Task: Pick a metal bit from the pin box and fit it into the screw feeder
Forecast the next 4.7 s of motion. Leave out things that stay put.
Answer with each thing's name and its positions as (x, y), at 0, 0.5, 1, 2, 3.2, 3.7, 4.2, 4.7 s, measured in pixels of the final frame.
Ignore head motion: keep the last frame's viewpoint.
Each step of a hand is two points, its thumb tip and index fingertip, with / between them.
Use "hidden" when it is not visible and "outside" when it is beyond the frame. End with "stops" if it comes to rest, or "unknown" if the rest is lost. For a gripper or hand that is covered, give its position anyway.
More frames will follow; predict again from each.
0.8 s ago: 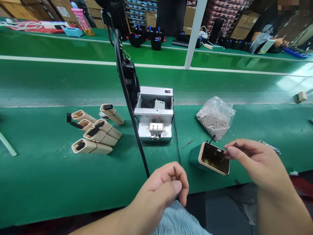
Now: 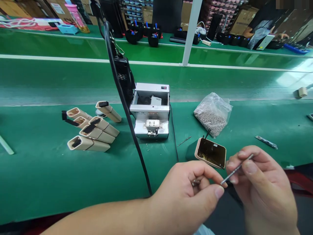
long metal bit: (237, 169) (234, 170) (234, 171) (284, 172) hidden (219, 155) hidden hidden
left hand: (226, 192)/(223, 193) (224, 191)/(220, 193) (224, 193)/(220, 194) (224, 165)/(226, 164) (178, 171)/(177, 178) (187, 177)/(183, 180) (197, 140)/(199, 141) (184, 142)/(184, 143)
right hand: (244, 162)/(241, 159) (238, 162)/(236, 156) (240, 163)/(237, 153) (293, 169)/(283, 152) (212, 158)/(214, 158) (238, 162)/(235, 159) (208, 166)/(218, 142) (209, 161)/(216, 145)

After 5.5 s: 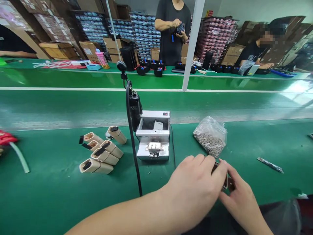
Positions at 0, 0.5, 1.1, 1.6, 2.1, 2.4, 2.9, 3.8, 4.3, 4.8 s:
long metal bit: hidden hidden (155, 159) (159, 152) (157, 150) (157, 151) (155, 151) (152, 152) (161, 152) (153, 151)
green pin box with beige rim: (223, 178) (201, 157) (201, 162) stops
left hand: (215, 178)/(223, 165) (121, 212)/(127, 208) (131, 193)/(137, 190) (131, 191)/(135, 189) (133, 190)/(136, 187) (134, 190)/(136, 187) (134, 190)/(136, 188) (133, 191)/(136, 187) (147, 175)/(150, 175) (155, 170)/(156, 172)
right hand: (216, 180)/(220, 160) (205, 163)/(216, 147) (154, 164)/(152, 160) (158, 150)/(156, 150) (155, 149)/(153, 149) (154, 150)/(153, 149) (152, 150)/(151, 149) (150, 153)/(151, 150) (159, 149)/(159, 145) (151, 151)/(150, 150)

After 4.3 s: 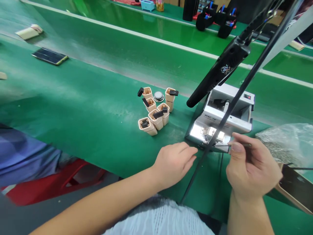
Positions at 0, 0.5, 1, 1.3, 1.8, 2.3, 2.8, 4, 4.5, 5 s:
long metal bit: (233, 145) (220, 138) (222, 141) (222, 140) (220, 142) (221, 142) (221, 142) hidden hidden hidden
left hand: (192, 155)/(193, 155) (194, 151)/(193, 152) (196, 152)/(196, 151) (197, 152)/(197, 151) (197, 152)/(199, 150) (198, 151)/(200, 149) (197, 151)/(200, 149) (192, 149)/(189, 151) (175, 146)/(177, 152) (212, 105)/(214, 106)
right hand: (232, 141)/(232, 135) (218, 137)/(216, 136) (222, 140)/(220, 136) (218, 138)/(215, 137) (217, 138)/(216, 138) (222, 140)/(219, 138) (222, 140)/(218, 137) (206, 158)/(205, 152) (194, 151)/(203, 157) (245, 115)/(249, 114)

